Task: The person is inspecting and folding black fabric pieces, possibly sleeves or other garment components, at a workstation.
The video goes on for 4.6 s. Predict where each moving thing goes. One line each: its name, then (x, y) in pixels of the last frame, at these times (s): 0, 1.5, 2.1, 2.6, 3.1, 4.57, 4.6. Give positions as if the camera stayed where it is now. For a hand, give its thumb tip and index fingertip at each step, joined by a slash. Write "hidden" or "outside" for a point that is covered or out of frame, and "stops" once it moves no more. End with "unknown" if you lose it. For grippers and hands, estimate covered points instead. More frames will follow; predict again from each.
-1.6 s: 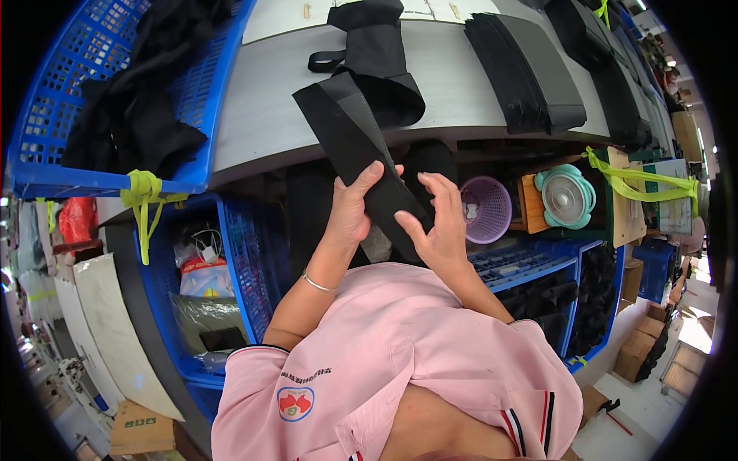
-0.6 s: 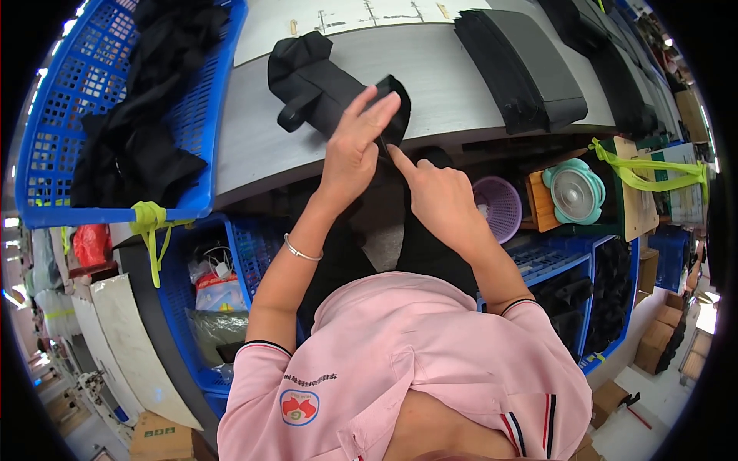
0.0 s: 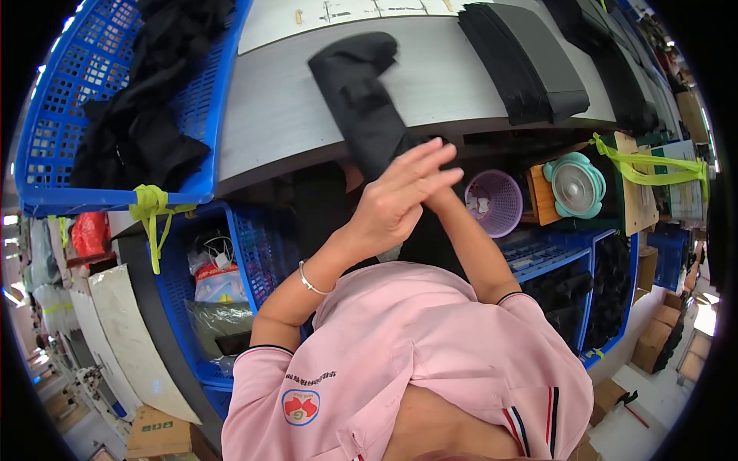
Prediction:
black fabric sleeve with loop: (363, 106) (422, 99) (406, 87) (401, 85) (406, 96) (398, 190) (398, 190)
left hand: (407, 194)/(445, 170) (385, 174)/(378, 132) (388, 163)/(399, 161) (391, 165)/(395, 162) (336, 163)/(342, 158) (364, 169)/(386, 164) (364, 168)/(383, 163)
right hand: (387, 162)/(383, 148) (428, 132)/(422, 114) (388, 158)/(387, 136) (375, 158)/(377, 147) (385, 175)/(386, 165) (419, 175)/(409, 172) (417, 176)/(408, 172)

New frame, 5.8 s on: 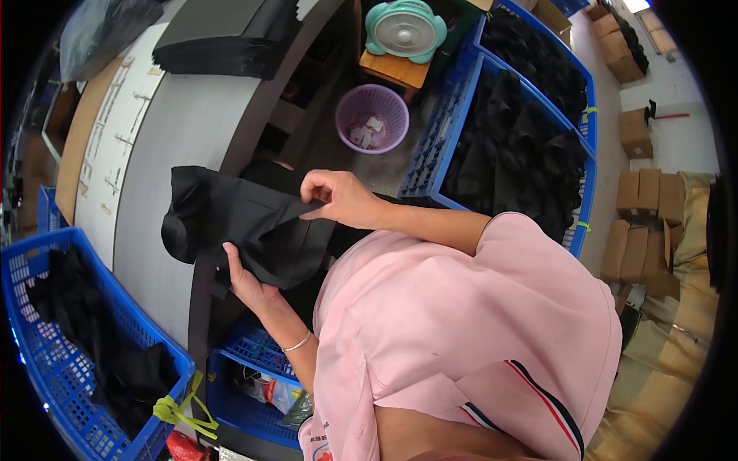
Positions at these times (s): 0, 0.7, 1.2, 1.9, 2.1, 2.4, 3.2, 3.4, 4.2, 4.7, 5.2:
black fabric sleeve with loop: (240, 221) (403, 123) (551, 215) hidden hidden hidden hidden hidden hidden hidden hidden
black fabric sleeve with loop: hidden hidden hidden hidden (93, 344) (93, 336) (162, 195) (167, 185) (217, 181) (234, 204) (229, 163)
left hand: (230, 242)/(234, 230) (307, 215)/(283, 193) (270, 245)/(267, 233) (148, 308)/(140, 308) (117, 332)/(110, 338) (110, 328)/(104, 329) (213, 244)/(172, 242) (204, 216)/(192, 213) (291, 196)/(287, 180) (214, 200)/(186, 189) (308, 208)/(230, 199)
right hand: (304, 220)/(310, 203) (437, 156)/(435, 143) (552, 240)/(551, 244) (410, 127)/(410, 110) (346, 147)/(338, 134) (315, 161)/(306, 151) (216, 189)/(198, 190) (226, 178)/(208, 175) (247, 193)/(231, 180) (217, 202)/(200, 174) (204, 160)/(198, 149)

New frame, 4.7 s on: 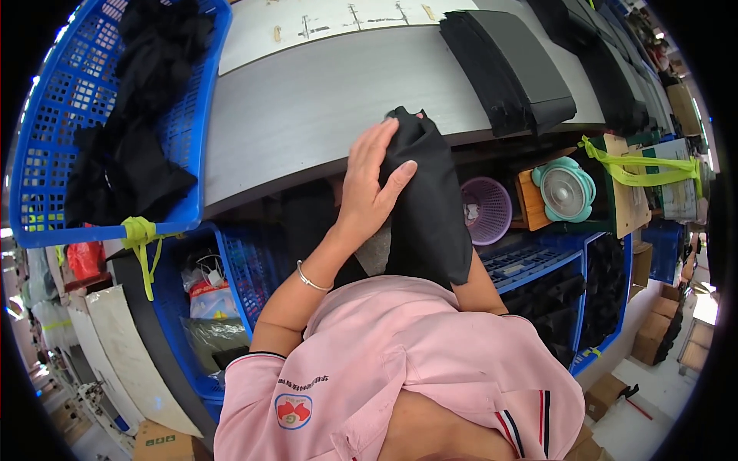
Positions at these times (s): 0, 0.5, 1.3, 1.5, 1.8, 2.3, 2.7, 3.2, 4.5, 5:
black fabric sleeve with loop: (429, 194) (441, 158) (337, 170) (351, 162) (389, 170) (365, 196) (391, 255) (355, 213) (315, 222) (331, 199)
left hand: (411, 167)/(399, 130) (452, 249)/(433, 188) (297, 102)/(313, 101) (310, 116)/(317, 115) (370, 156)/(368, 153) (328, 146)/(344, 148) (382, 215)/(402, 213) (384, 186)/(394, 151) (334, 219)/(336, 189) (341, 206)/(347, 179)
right hand: (399, 164)/(409, 132) (421, 127)/(423, 114) (369, 233)/(357, 216) (408, 190)/(418, 167) (397, 159)/(410, 132) (390, 165)/(382, 162) (343, 210)/(344, 213) (360, 231)/(357, 227) (379, 188)/(377, 195) (385, 170)/(380, 146)

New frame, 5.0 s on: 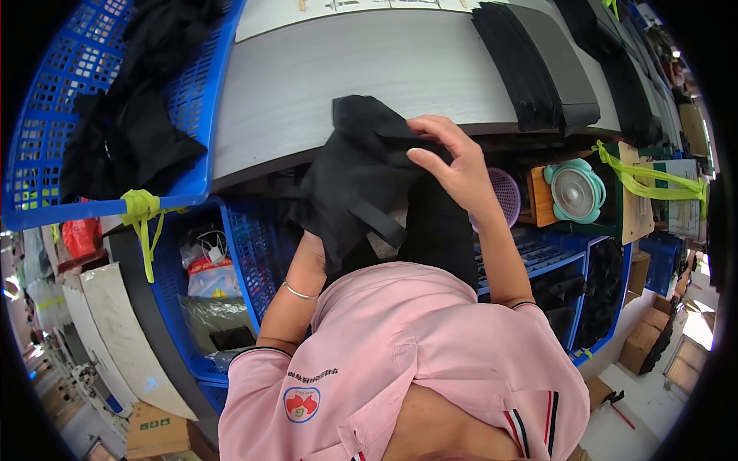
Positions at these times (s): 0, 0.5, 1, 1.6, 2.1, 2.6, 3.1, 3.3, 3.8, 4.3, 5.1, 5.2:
black fabric sleeve with loop: (355, 179) (353, 106) (369, 83) (374, 82) (371, 72) (366, 62) (362, 61) (362, 61) (362, 61) (362, 61) (401, 77) (394, 80)
dark stiff insert panel: hidden hidden (552, 59) (552, 59) (552, 59) (552, 59) (555, 56) (568, 63) (429, 171) (413, 183) (423, 190) (424, 191)
left hand: (362, 186)/(369, 159) (312, 143)/(327, 127) (329, 102)/(322, 89) (364, 110)/(359, 101) (344, 101)/(339, 97) (328, 100)/(314, 85) (334, 123)/(309, 103) (380, 146)/(379, 126) (413, 181)/(450, 163) (424, 178)/(430, 165) (407, 163)/(439, 147) (402, 175)/(426, 143)
right hand: (416, 152)/(412, 127) (434, 90)/(433, 87) (409, 115)/(402, 107) (403, 112)/(395, 109) (420, 95)/(417, 96) (416, 104)/(429, 94) (551, 72)/(562, 70) (555, 87)/(557, 94) (443, 228)/(441, 221) (436, 220)/(439, 191) (403, 141)/(404, 133) (410, 132)/(406, 119)

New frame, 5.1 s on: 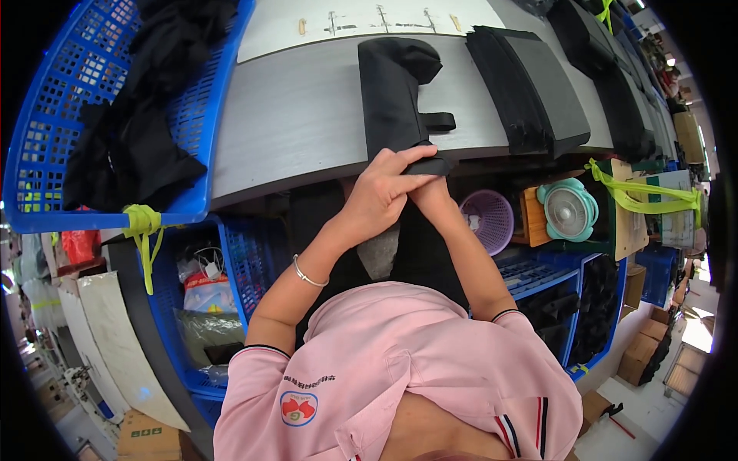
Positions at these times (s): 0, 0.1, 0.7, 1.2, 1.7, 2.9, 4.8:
black fabric sleeve with loop: (394, 104) (388, 107) (417, 133) (412, 139) (411, 111) (388, 111) (370, 175)
dark stiff insert panel: (413, 216) (414, 217) (422, 223) (417, 228) hidden hidden (353, 133)
left hand: (398, 189)/(429, 173) (393, 200)/(416, 170) (381, 211)/(395, 173) (393, 220)/(401, 182) (355, 197)/(354, 164) (348, 169)/(340, 163) (338, 162)/(347, 154)
right hand: (395, 166)/(397, 158) (403, 158)/(399, 144) (443, 154)/(421, 140) (438, 163)/(414, 151) (416, 158)/(415, 137) (369, 177)/(365, 160) (403, 236)/(405, 223)

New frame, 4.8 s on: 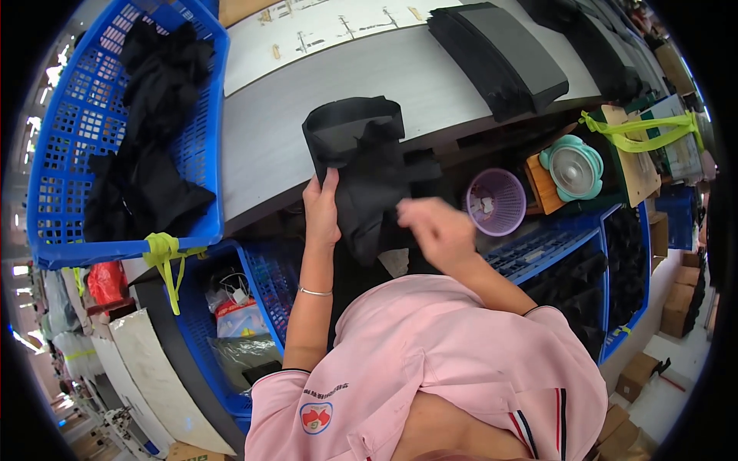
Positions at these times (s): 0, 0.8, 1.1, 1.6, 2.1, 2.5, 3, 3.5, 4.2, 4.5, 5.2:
black fabric sleeve with loop: (367, 173) (397, 228) (427, 229) (530, 293) (560, 356) hidden hidden hidden hidden hidden hidden
dark stiff insert panel: (340, 136) (394, 158) (418, 169) hidden hidden hidden hidden hidden hidden hidden hidden
black fabric sleeve: (168, 198) (168, 198) (168, 198) (168, 198) (168, 198) (168, 198) (157, 192) (199, 149) (426, 163) (457, 179) (450, 138)
left hand: (333, 166)/(341, 158) (381, 221)/(378, 207) (397, 229)/(402, 216) (419, 252)/(422, 240) (402, 249)/(405, 240) (366, 232)/(367, 219) (205, 202)/(182, 184) (223, 176)/(217, 166) (464, 248)/(473, 236) (460, 230)/(446, 187) (436, 198)/(434, 180)
right hand: (406, 221)/(405, 208) (428, 212)/(438, 208) (466, 215)/(475, 205) (552, 300)/(551, 301) (550, 371)/(556, 377) (542, 354)/(541, 361) (538, 240)/(552, 234) (412, 198)/(404, 186) (429, 123)/(416, 114) (438, 115)/(428, 100) (417, 90)/(418, 89)

